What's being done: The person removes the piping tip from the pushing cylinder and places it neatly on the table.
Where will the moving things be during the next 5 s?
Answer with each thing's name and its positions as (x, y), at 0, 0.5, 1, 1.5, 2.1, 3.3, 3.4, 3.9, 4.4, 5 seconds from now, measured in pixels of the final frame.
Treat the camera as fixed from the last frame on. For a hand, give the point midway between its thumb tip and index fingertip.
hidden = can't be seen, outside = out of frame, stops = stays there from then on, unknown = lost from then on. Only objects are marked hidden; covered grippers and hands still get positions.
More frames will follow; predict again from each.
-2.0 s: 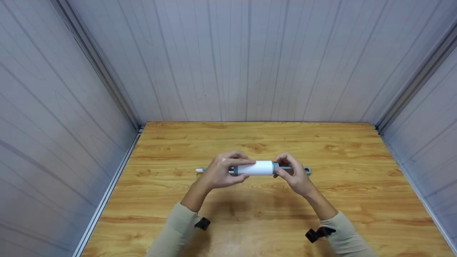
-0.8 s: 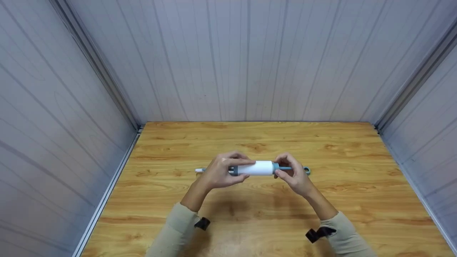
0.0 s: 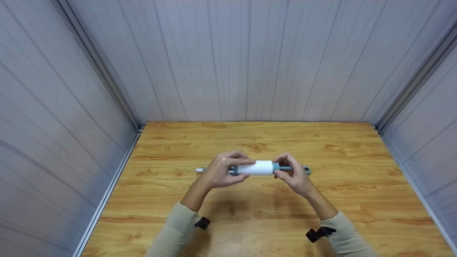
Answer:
white pushing cylinder with loop plunger handle: (251, 168) (251, 168) (251, 168) (251, 168) (249, 168) (232, 170) (230, 170) (226, 175) (224, 184) (225, 188)
left hand: (249, 168) (250, 167) (249, 167) (249, 167) (248, 167) (230, 169) (229, 170) (224, 175) (222, 183) (222, 188)

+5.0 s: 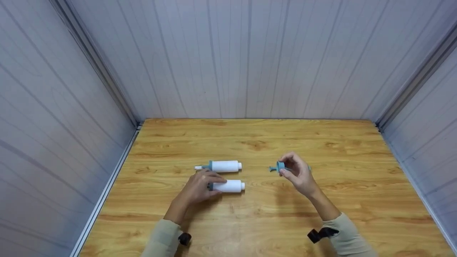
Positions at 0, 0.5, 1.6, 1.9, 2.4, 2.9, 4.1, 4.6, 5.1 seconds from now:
blue screw collar ring: (281, 167) (281, 167) (280, 168) (278, 168) (273, 169) (270, 167) (265, 168) stops
long blue piping tip: hidden hidden hidden hidden (280, 171) (277, 170) (271, 170) stops
left hand: (222, 186) (221, 187) (222, 180) (224, 173) (232, 163) (244, 161) (259, 166) stops
right hand: (278, 165) (278, 164) (277, 166) (275, 167) (271, 168) (268, 166) (261, 167) (260, 167) (264, 166)

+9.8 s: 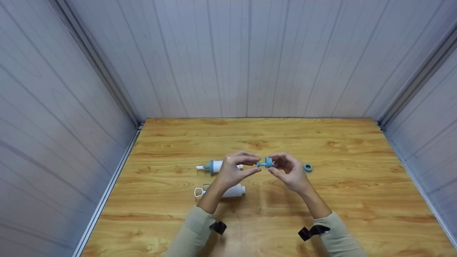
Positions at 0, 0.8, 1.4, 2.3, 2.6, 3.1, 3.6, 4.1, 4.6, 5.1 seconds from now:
blue screw collar ring: (268, 162) (276, 161) (287, 161) (308, 164) (310, 165) (312, 171) (313, 178) (313, 184) (312, 187) (312, 188)
long blue piping tip: (263, 164) (263, 164) (271, 163) (286, 167) (286, 167) (285, 175) (284, 183) (282, 185) (281, 186) (280, 188)
left hand: (258, 163) (257, 163) (264, 163) (279, 166) (279, 166) (279, 173) (278, 181) (275, 183) (275, 186) (275, 188)
right hand: (268, 163) (276, 161) (286, 161) (308, 165) (310, 166) (311, 172) (311, 177) (311, 183) (310, 187) (309, 188)

